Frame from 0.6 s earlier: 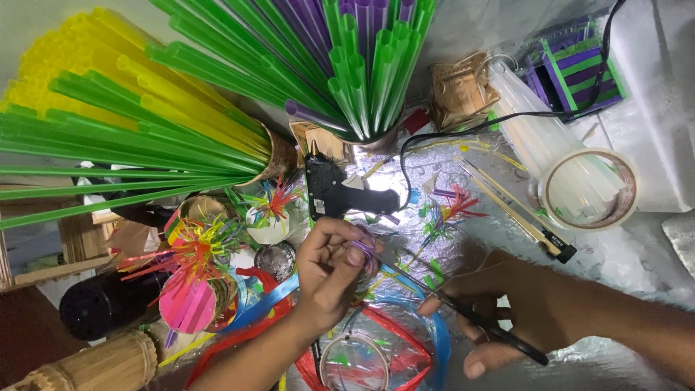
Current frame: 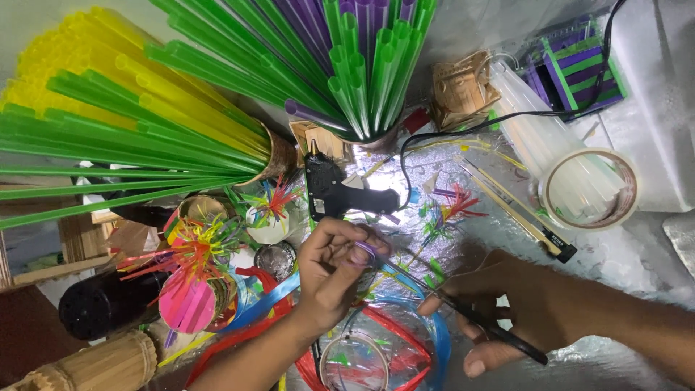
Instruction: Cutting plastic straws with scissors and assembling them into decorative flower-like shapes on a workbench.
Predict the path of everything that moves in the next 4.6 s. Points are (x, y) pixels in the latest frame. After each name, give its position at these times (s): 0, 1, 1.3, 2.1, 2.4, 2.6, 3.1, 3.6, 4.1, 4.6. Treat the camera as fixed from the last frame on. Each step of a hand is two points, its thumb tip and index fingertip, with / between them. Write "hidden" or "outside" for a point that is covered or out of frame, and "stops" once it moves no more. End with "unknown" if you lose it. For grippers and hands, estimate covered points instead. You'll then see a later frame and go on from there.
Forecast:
short fringed purple straw piece: (365, 250) (366, 250) (366, 249) (372, 251) (372, 252) (376, 253) (374, 253) (375, 253) (375, 253) (381, 256)
left hand: (365, 252)/(363, 241) (364, 252)/(363, 241) (365, 252)/(363, 241) (367, 251)/(370, 243) (368, 252)/(370, 244) (374, 255)/(376, 245) (369, 252)/(371, 243) (371, 254)/(374, 244) (370, 254)/(372, 244) (378, 258)/(378, 249)

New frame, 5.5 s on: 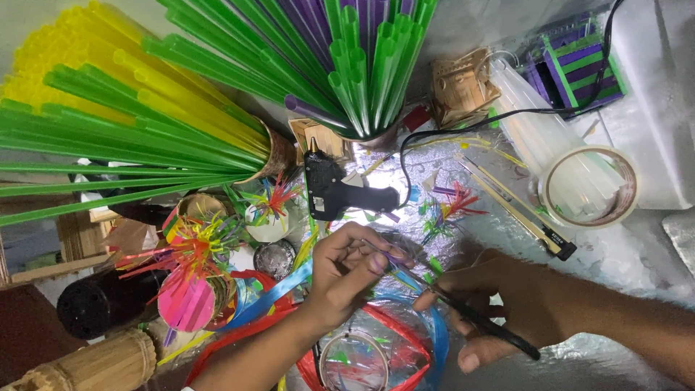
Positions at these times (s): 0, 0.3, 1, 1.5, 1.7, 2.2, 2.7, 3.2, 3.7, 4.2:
black-handled scissors: (444, 296) (444, 296) (443, 294) (442, 295) (442, 295) (447, 321) (448, 268) (452, 274) (457, 281) (457, 281)
short fringed purple straw piece: (388, 258) (388, 258) (388, 257) (388, 259) (388, 259) (349, 240) (377, 244) (414, 271) (418, 264) hidden
left hand: (387, 259)/(387, 252) (386, 259)/(386, 251) (384, 256)/(385, 244) (384, 258)/(385, 242) (384, 258)/(384, 246) (340, 236)/(343, 225) (369, 247)/(373, 237) (408, 275)/(407, 267) (407, 266)/(412, 256) (399, 321)/(415, 309)
right hand: (458, 364)/(416, 312) (457, 366)/(415, 313) (459, 366)/(419, 310) (461, 369)/(417, 307) (463, 371)/(418, 309) outside/(464, 342) (496, 301)/(453, 257) (428, 283)/(420, 264) (438, 259)/(441, 266) (462, 261)/(464, 256)

